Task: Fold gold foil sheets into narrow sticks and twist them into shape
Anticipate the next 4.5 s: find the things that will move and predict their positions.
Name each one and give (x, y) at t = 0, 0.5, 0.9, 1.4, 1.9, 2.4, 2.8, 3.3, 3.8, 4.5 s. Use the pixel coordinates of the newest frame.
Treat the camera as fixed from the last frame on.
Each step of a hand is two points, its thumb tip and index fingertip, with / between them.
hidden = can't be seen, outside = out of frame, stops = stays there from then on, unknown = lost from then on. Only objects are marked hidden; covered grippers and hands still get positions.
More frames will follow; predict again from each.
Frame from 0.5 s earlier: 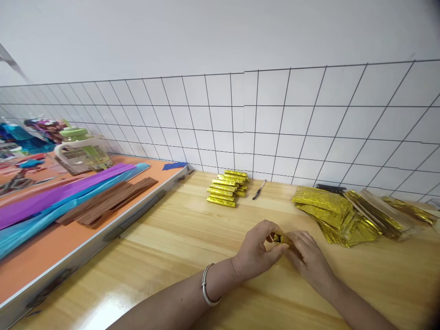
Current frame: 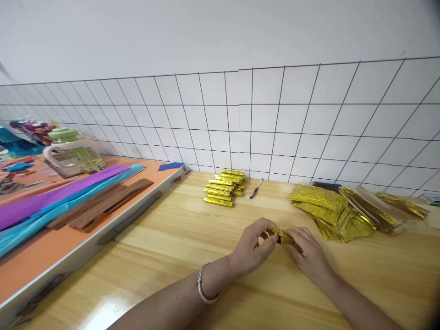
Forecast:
folded gold foil stick: (287, 239) (283, 239) (281, 239) (288, 233) (288, 234) (284, 235) (278, 224) (278, 228) (275, 231) (276, 234)
left hand: (276, 237)/(279, 235) (267, 239)/(270, 238) (261, 237)/(268, 239) (273, 228)/(272, 224) (276, 237)/(278, 230) (272, 231)/(271, 234) (261, 219)/(261, 220) (260, 229)/(262, 228) (258, 234)/(259, 221) (263, 234)/(266, 227)
right hand: (289, 244)/(284, 233) (293, 243)/(285, 232) (292, 244)/(283, 233) (290, 239)/(287, 230) (291, 240)/(286, 229) (289, 240)/(285, 230) (294, 233)/(299, 225) (295, 235)/(295, 230) (293, 239)/(291, 233) (290, 240)/(286, 234)

